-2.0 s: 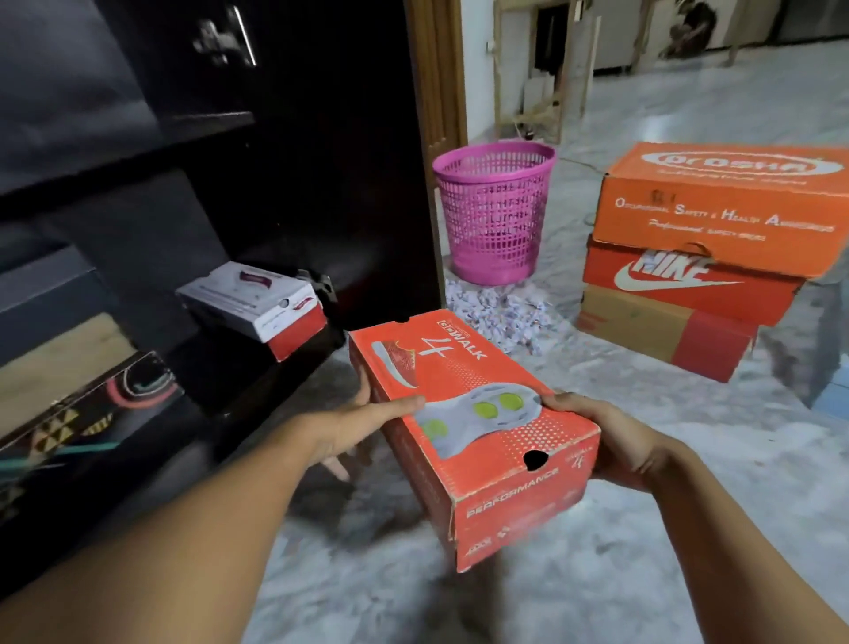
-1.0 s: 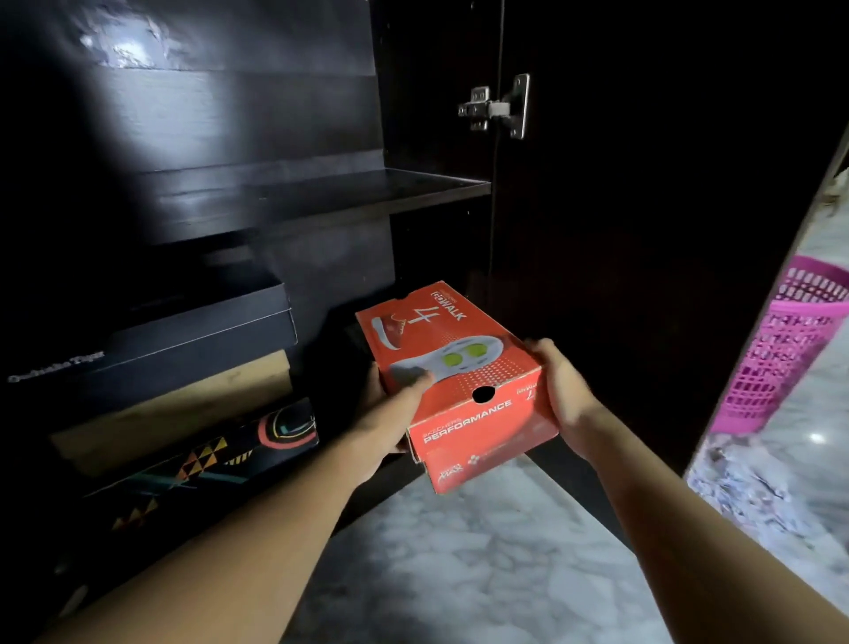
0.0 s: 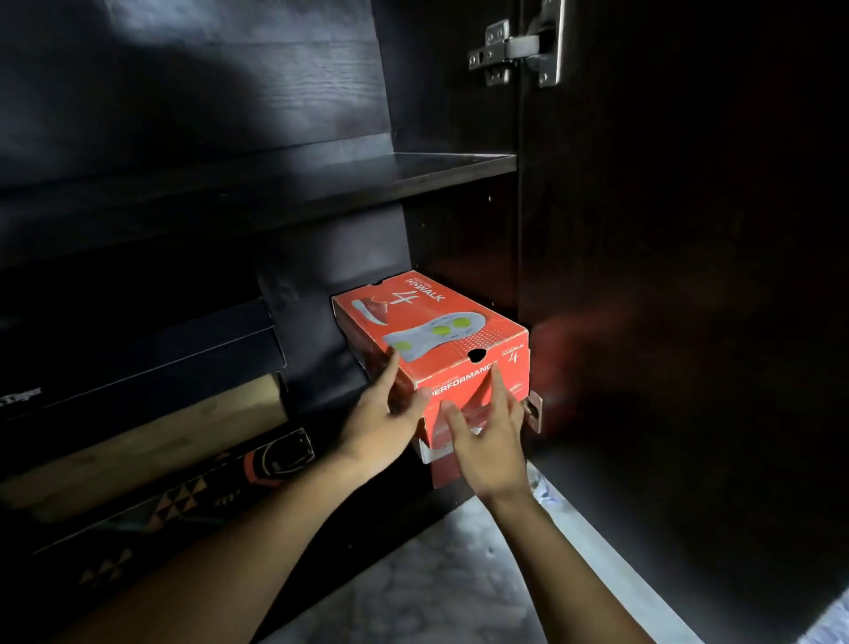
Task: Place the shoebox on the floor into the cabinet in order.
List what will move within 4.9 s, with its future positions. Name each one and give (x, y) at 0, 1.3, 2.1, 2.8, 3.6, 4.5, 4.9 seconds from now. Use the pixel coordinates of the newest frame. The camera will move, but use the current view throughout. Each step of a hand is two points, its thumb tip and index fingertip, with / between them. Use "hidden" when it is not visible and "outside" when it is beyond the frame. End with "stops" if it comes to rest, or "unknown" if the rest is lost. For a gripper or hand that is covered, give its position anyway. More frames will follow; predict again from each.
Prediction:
red GoWalk 4 shoebox: (435, 348) (379, 378) stops
left hand: (431, 386)/(399, 344) (716, 608)/(713, 570) outside outside outside outside unknown
right hand: (447, 400)/(495, 362) outside/(811, 631) unknown

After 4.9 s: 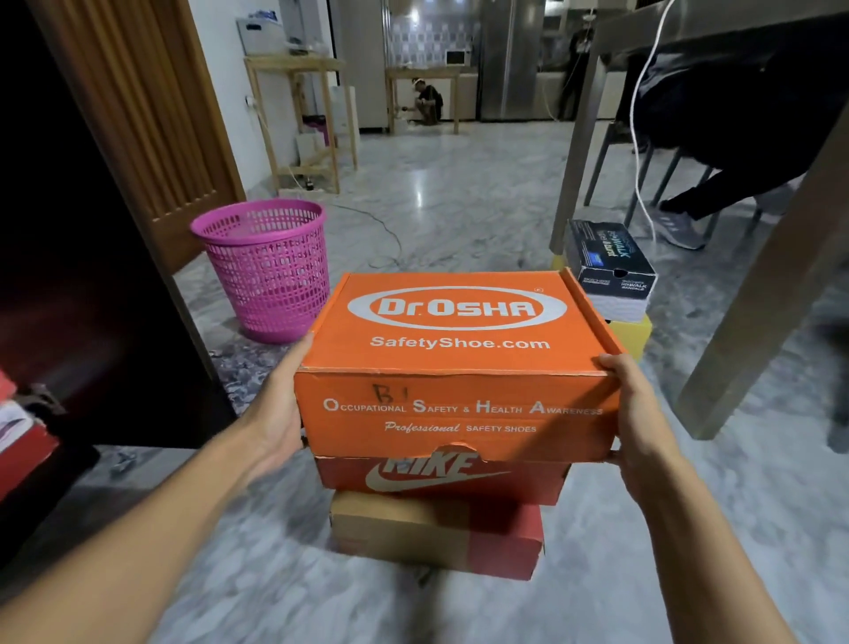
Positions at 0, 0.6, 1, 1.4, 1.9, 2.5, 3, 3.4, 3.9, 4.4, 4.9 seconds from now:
orange Dr.OSHA shoebox: (458, 361) (197, 325) outside hidden hidden hidden hidden hidden hidden hidden hidden
red Nike shoebox: (440, 478) (440, 478) (440, 478) (440, 478) (440, 478) (440, 478) (440, 478) (440, 478) (440, 478) (434, 401) (454, 431)
left hand: (314, 332)/(357, 349) outside/(41, 377) outside unknown
right hand: (591, 352)/(581, 365) (422, 257)/(400, 284) (182, 198)/(181, 244) outside outside outside unknown

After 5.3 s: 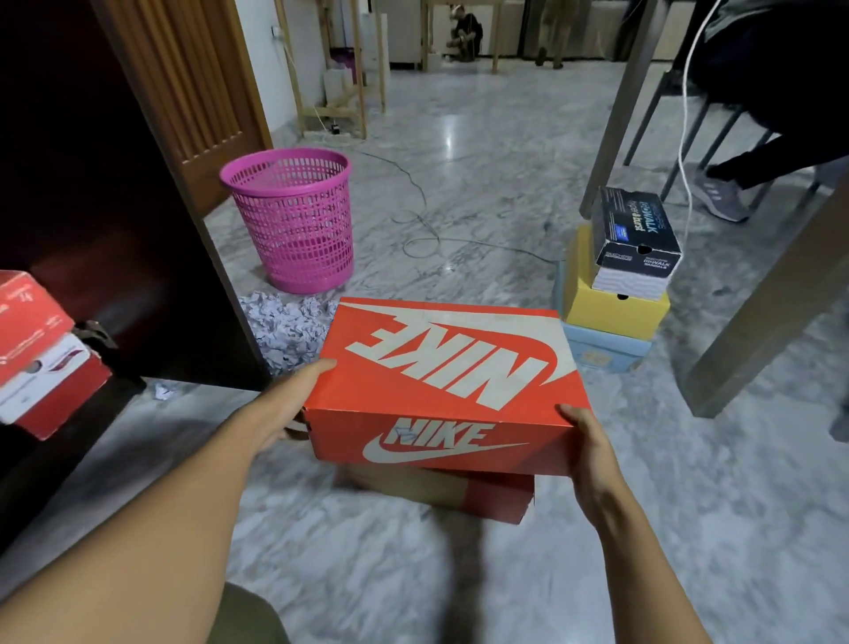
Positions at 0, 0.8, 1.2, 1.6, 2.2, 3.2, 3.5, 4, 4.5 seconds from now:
red Nike shoebox: (448, 385) (43, 306) outside hidden hidden hidden hidden hidden hidden
brown and red Skechers shoebox: (444, 491) (444, 491) (444, 491) (444, 491) (444, 491) (444, 491) (444, 491) (444, 491) (444, 423)
left hand: (337, 356)/(337, 382) outside outside unknown
right hand: (559, 403)/(542, 392) (296, 272)/(286, 277) (31, 106)/(68, 137) outside unknown

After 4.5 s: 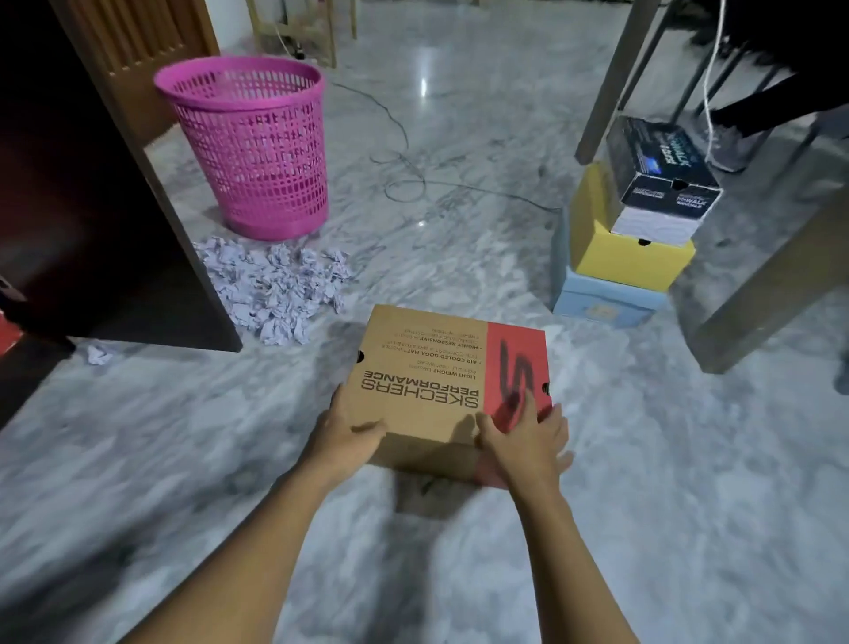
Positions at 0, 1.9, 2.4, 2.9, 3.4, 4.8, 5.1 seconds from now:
left hand: (387, 424)/(360, 383) outside unknown
right hand: (481, 414)/(524, 390) (220, 170)/(167, 194) unknown

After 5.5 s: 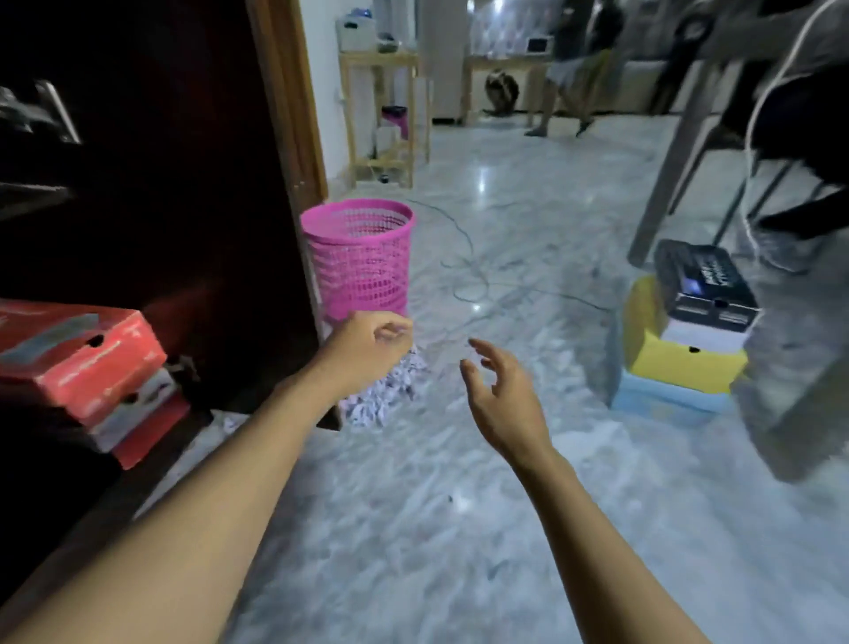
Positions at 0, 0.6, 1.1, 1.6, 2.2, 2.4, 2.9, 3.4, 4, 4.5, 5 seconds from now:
black and white GoWalk shoebox: (706, 292) (706, 292) (706, 292) (701, 312) (687, 354) (672, 381) (638, 432) (638, 431) (515, 374) (266, 357) (67, 181)
yellow Lace Lynelle shoebox: (677, 352) (677, 352) (677, 352) (690, 384) (682, 439) (670, 478) (640, 549) (598, 446) stops
light blue shoebox: (666, 394) (666, 394) (677, 406) (668, 424) (644, 484) (626, 523) (594, 595) (581, 585) stops
left hand: (406, 340)/(412, 334) (640, 374)/(620, 370) (659, 373)/(635, 365) (630, 394)/(631, 399) (591, 440)/(595, 444) (571, 482)/(574, 479) (523, 543)/(534, 542) (599, 402)/(623, 428) (492, 368)/(485, 385) (173, 368)/(210, 393) outside
right hand: (463, 362)/(468, 338) (706, 421)/(710, 416) (722, 412)/(744, 404) (728, 425)/(726, 420) (719, 496)/(712, 493) (705, 542)/(699, 540) (698, 617)/(681, 609) (682, 447)/(664, 442) (571, 378)/(548, 352) (295, 330)/(251, 312) (99, 118)/(118, 124)

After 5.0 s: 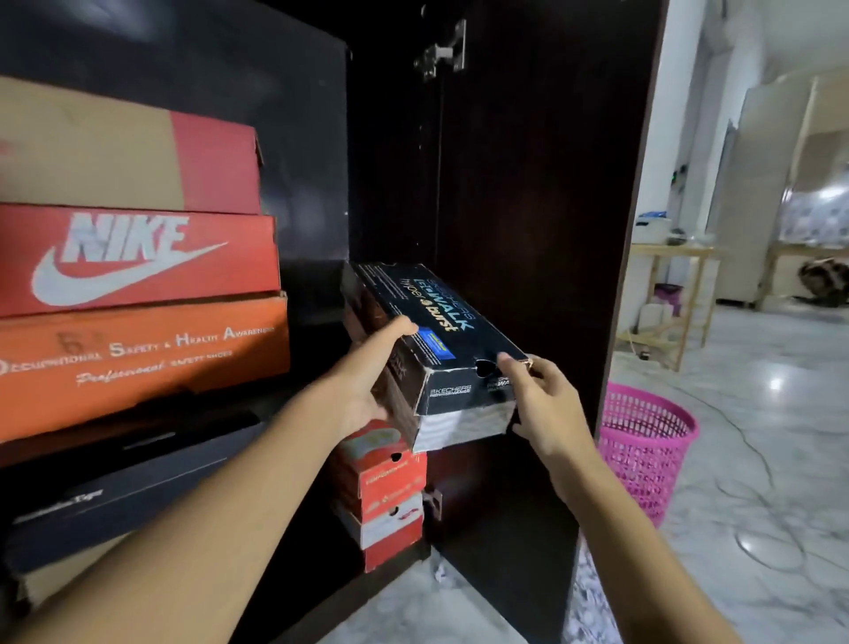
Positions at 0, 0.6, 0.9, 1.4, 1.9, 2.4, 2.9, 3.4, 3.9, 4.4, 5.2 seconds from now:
black and white GoWalk shoebox: (431, 352) (397, 333) (381, 327) (369, 321) (370, 315) (370, 315) (370, 315) (370, 315) (370, 315) (370, 315) hidden
yellow Lace Lynelle shoebox: outside outside outside outside outside outside outside outside outside outside (408, 245)
left hand: (427, 330)/(427, 345) (390, 304)/(376, 317) (367, 293)/(359, 308) (350, 286)/(346, 307) (430, 367)/(410, 358) outside outside outside outside (424, 501)/(438, 529) (358, 223)/(352, 262)
right hand: (498, 353)/(507, 357) (430, 320)/(445, 315) (394, 327)/(419, 302) (381, 342)/(397, 311) (498, 441)/(501, 416) outside outside outside outside (627, 583)/(577, 573) (471, 271)/(486, 267)

